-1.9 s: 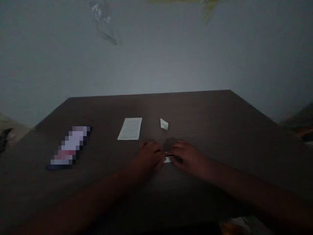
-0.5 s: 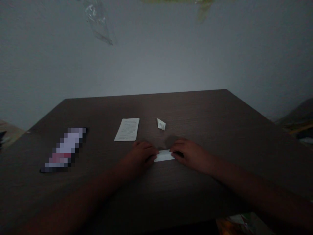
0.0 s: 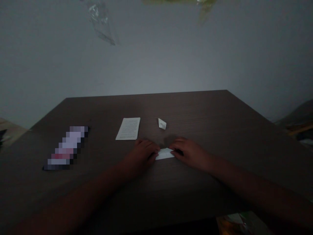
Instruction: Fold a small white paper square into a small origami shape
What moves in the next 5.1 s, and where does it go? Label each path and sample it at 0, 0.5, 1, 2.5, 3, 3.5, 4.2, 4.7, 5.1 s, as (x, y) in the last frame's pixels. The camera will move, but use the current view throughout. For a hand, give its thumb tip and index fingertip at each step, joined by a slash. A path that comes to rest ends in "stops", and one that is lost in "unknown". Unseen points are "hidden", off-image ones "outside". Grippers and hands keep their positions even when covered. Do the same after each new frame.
small white folded paper: (165, 154) (164, 152) (164, 151) (164, 150) (163, 149) (163, 145) stops
left hand: (152, 154)/(159, 154) (156, 159)/(158, 153) (154, 154)/(158, 152) (154, 151)/(159, 150) (153, 152)/(157, 151) (152, 150)/(158, 148) (152, 149)/(156, 147) (153, 147)/(157, 149) (153, 148)/(157, 148)
right hand: (172, 152)/(168, 156) (173, 151)/(170, 153) (169, 153)/(167, 154) (171, 150)/(170, 152) (170, 148)/(169, 149) (170, 147)/(169, 147) (171, 147)/(169, 148) stops

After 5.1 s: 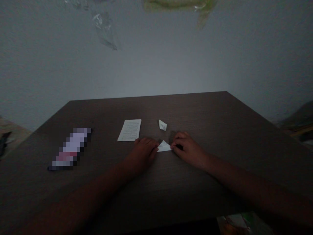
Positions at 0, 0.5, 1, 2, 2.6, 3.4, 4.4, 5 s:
small white folded paper: (164, 147) (164, 147) (165, 150) (166, 156) stops
left hand: (154, 148)/(158, 149) (152, 150)/(162, 147) (156, 159)/(166, 154) (161, 156)/(163, 158) (160, 156)/(163, 152) (163, 156)/(158, 151) (162, 155)/(164, 154) (163, 156)/(164, 157)
right hand: (170, 146)/(170, 151) (171, 148)/(169, 149) (170, 152)/(167, 152) (164, 160)/(163, 160) (169, 168)/(169, 161) (167, 165)/(167, 160) (168, 155)/(167, 159) (169, 153)/(168, 155)

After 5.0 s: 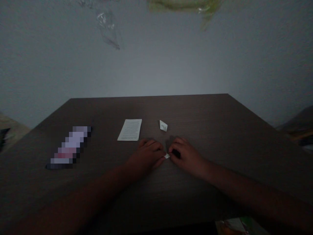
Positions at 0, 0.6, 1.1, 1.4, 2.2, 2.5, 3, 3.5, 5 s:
left hand: (162, 157)/(163, 158) (164, 162)/(167, 156) (164, 161)/(166, 158) (163, 161)/(167, 156) (163, 160)/(166, 156) (163, 161)/(165, 157) (157, 158)/(165, 158) (162, 166)/(161, 169) (161, 164)/(165, 156)
right hand: (168, 154)/(168, 155) (169, 150)/(170, 150) (169, 152)/(171, 152) (169, 150)/(171, 150) (169, 154)/(172, 153) (169, 149)/(172, 149) (170, 158)/(170, 162) (171, 151)/(166, 147) (168, 155)/(169, 159)

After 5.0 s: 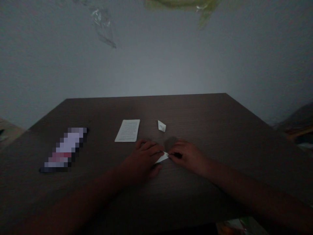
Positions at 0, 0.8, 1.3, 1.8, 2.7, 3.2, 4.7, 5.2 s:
small white folded paper: (163, 157) (163, 155) (164, 156) (163, 157) (164, 157) (164, 156) (165, 158) (159, 148)
left hand: (159, 165)/(164, 157) (158, 169)/(164, 162) (159, 160)/(164, 160) (154, 162)/(165, 160) (156, 166)/(165, 165) (157, 166)/(164, 164) (157, 160)/(163, 157) (153, 153)/(161, 142)
right hand: (167, 156)/(168, 160) (171, 164)/(169, 165) (169, 158)/(168, 163) (168, 163)/(165, 166) (169, 159)/(168, 161) (171, 163)/(169, 162) (170, 149)/(170, 151) (166, 154)/(162, 148)

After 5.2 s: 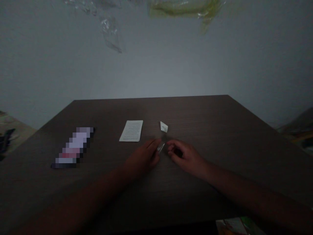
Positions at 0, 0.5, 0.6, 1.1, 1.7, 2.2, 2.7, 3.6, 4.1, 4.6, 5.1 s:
small white folded paper: (161, 148) (159, 148) (159, 149) (159, 151) (164, 156) (163, 156) (162, 158) (162, 157) (163, 157) (163, 157) (165, 159)
left hand: (155, 153)/(163, 142) (156, 153)/(162, 142) (156, 152)/(162, 144) (155, 153)/(164, 144) (156, 154)/(165, 148) (156, 158)/(164, 152) (155, 160)/(164, 156) (158, 160)/(164, 156) (156, 157)/(162, 153) (156, 158)/(160, 155) (159, 156)/(161, 159)
right hand: (168, 154)/(164, 148) (164, 161)/(156, 147) (164, 161)/(156, 148) (165, 164)/(156, 162) (169, 158)/(162, 156) (169, 156)/(166, 158) (167, 162)/(163, 163) (170, 165)/(166, 168) (169, 166)/(164, 165) (169, 168)/(163, 166) (166, 158)/(163, 158)

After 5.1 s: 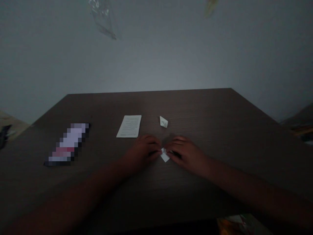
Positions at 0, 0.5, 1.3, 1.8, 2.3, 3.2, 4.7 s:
left hand: (158, 152)/(161, 155) (157, 152)/(162, 151) (157, 156)/(165, 154) (158, 160)/(167, 155) (160, 154)/(167, 155) (156, 161)/(164, 160) (159, 152)/(163, 151)
right hand: (166, 154)/(162, 155) (166, 156)/(162, 155) (169, 157)/(164, 153) (169, 149)/(165, 147) (169, 152)/(166, 153) (166, 152)/(166, 147) (166, 147)/(166, 149)

